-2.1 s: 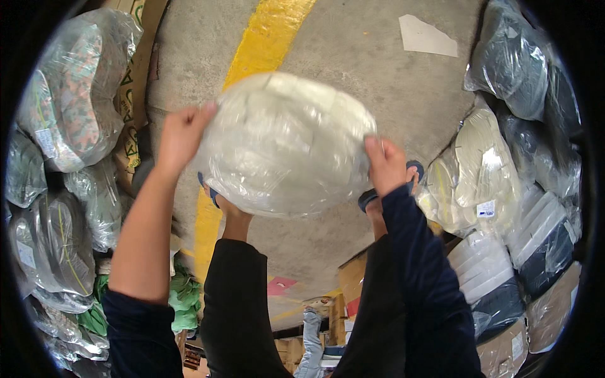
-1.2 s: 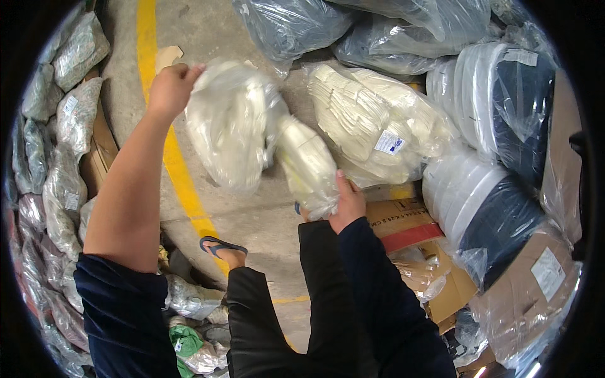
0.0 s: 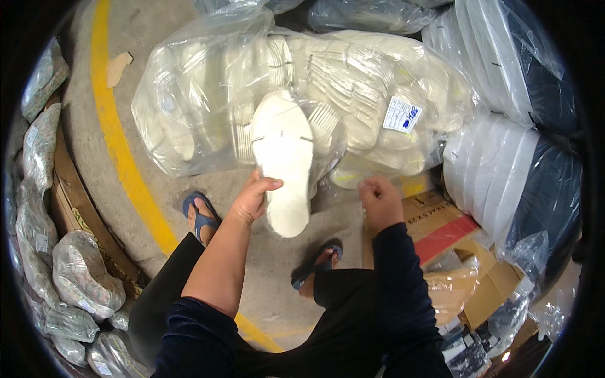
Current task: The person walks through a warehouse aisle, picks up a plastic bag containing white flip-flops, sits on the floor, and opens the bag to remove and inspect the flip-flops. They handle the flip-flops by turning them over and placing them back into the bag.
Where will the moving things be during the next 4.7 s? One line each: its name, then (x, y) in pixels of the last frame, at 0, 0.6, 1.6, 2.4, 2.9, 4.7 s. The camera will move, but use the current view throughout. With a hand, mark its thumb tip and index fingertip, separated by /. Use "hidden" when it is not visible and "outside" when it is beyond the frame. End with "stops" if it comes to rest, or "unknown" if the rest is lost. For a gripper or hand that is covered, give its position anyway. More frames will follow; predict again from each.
large clear bag of white soles with blue-marked label: (383, 104) (362, 101) (373, 104) (377, 138) (370, 112) (376, 158)
double-stack plastic pack of yellow-striped white soles: (288, 156) (310, 181) (320, 201) stops
left hand: (280, 181)/(282, 165) (252, 166)/(233, 162) (237, 164)/(219, 155) (419, 140)/(413, 137) (394, 162)/(389, 142) (437, 183)/(429, 178)
right hand: (360, 186)/(364, 185) (426, 119)/(434, 123) (441, 116)/(441, 119) (437, 180)/(439, 173) (435, 140)/(446, 132) (429, 203)/(420, 210)

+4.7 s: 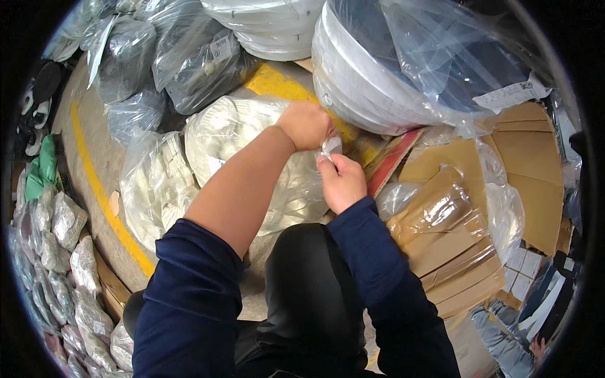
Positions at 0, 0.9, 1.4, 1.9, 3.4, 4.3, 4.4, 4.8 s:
large clear bag of white soles with blue-marked label: (255, 161) (242, 147) (247, 155) (252, 154) (259, 159) (250, 150) stops
left hand: (330, 132)/(318, 135) (324, 128)/(325, 121) (351, 132)/(345, 132) (325, 133)/(317, 125) (355, 233)/(354, 228) (258, 186)/(255, 183) (272, 185)/(268, 181) (266, 172)/(264, 167)
right hand: (320, 157)/(324, 170) (325, 138)/(327, 137) (351, 162)/(346, 151) (357, 146)/(350, 141) (345, 135)/(357, 131) (348, 123)/(361, 118) (335, 135)/(351, 120) (329, 167)/(344, 146)

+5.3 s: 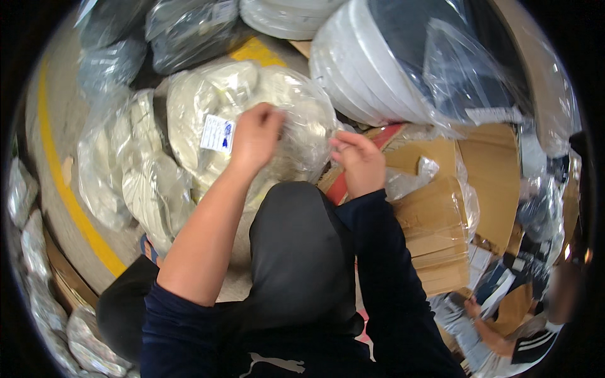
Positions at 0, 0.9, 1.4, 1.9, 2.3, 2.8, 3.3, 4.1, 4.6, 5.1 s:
large clear bag of white soles with blue-marked label: (251, 128) (237, 144) (238, 162) (235, 159) (242, 161) (261, 168) (255, 195) (280, 194) (243, 199) (308, 204)
left hand: (287, 115)/(284, 121) (304, 143)/(315, 150) (287, 151)/(296, 149) (250, 150)/(262, 139) (249, 190)/(261, 188) (264, 227)/(271, 216) (198, 267)/(206, 250) (265, 285)/(266, 257) (248, 280)/(252, 245) (347, 183)/(314, 174)
right hand: (335, 145)/(332, 136) (287, 160)/(295, 159) (298, 157)/(303, 160) (257, 152)/(264, 155) (233, 233)/(232, 243) (279, 243)/(275, 238) (229, 322)/(231, 326) (273, 299)/(276, 306) (277, 325)/(275, 320) (338, 305)/(326, 301)

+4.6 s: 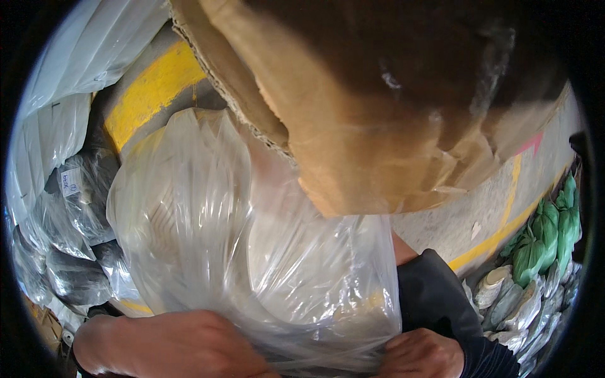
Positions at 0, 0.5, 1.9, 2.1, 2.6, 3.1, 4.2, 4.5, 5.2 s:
large clear bag of white soles with blue-marked label: (251, 236) (247, 223) outside stops
double-stack plastic pack of yellow-striped white soles: (254, 267) (254, 267) (254, 267) (254, 267) (249, 270) (181, 361) (206, 245) (204, 250) (235, 261)
narrow plastic pack of yellow-striped white soles: hidden hidden (271, 200) hidden (269, 248) outside (209, 170) (231, 162) (245, 190)
left hand: outside (78, 361)/(116, 300) (168, 326)/(166, 318) (245, 308)/(237, 305) (246, 283)/(242, 271) (214, 361)/(203, 360) (209, 242)/(187, 248) (213, 237)/(151, 246) (207, 270)/(162, 204)
right hand: outside (469, 354)/(447, 344) (238, 241)/(160, 70) unknown

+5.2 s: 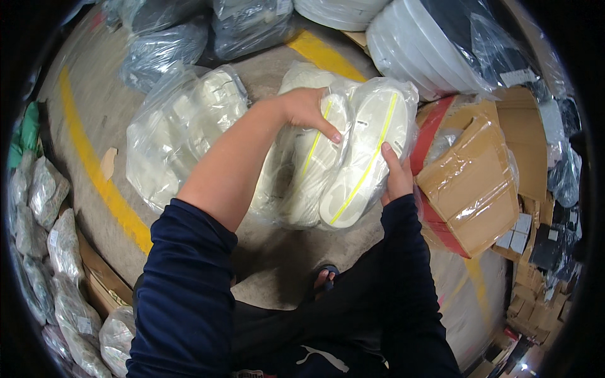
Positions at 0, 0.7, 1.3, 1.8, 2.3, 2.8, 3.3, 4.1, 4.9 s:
double-stack plastic pack of yellow-striped white soles: (302, 161) (265, 188) (303, 223) (302, 223) (321, 241) (320, 236) (309, 223) (300, 214) (300, 213)
narrow plastic pack of yellow-striped white soles: (369, 153) (354, 139) (382, 181) (385, 186) (399, 184) (391, 186) (387, 187) (376, 182) (374, 198)
left hand: (334, 142)/(335, 104) (229, 98)/(220, 120) (298, 118)/(295, 139) (287, 110)/(274, 133) (301, 124)/(296, 148) (288, 130)/(289, 153) (273, 118)/(276, 146) (265, 114)/(268, 142) (281, 109)/(283, 137)
right hand: (382, 147)/(389, 143) (393, 131)/(380, 115) (403, 178)/(384, 170) (418, 195)/(399, 176) (439, 233)/(430, 188) (437, 225)/(424, 190) (427, 215)/(417, 188) (398, 175)/(381, 173) (408, 238)/(404, 205)

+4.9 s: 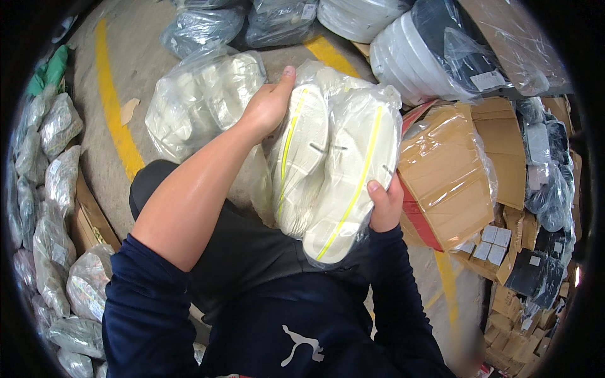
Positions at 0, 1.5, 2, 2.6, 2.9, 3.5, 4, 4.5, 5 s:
large clear bag of white soles with blue-marked label: (329, 83) (318, 118) (319, 111) (315, 108) (308, 116) (306, 123) (309, 122) stops
double-stack plastic pack of yellow-striped white soles: (288, 161) (181, 146) stops
narrow plastic pack of yellow-striped white soles: (354, 175) (341, 157) (330, 161) stops
left hand: (290, 67)/(287, 97) (324, 153)/(315, 137) (344, 122)/(339, 106) (372, 126)/(368, 116) (374, 125)/(371, 119) (382, 122)/(377, 115) (374, 117)/(373, 115) (372, 127)/(365, 122) (366, 123)/(364, 120)
right hand: (374, 182)/(373, 159) (380, 106)/(384, 108) (372, 120)/(376, 111) (381, 120)/(380, 117) (400, 121)/(396, 122) (395, 119)/(394, 117) (391, 111)/(385, 111) (390, 130)/(389, 123) (395, 132)/(396, 127)

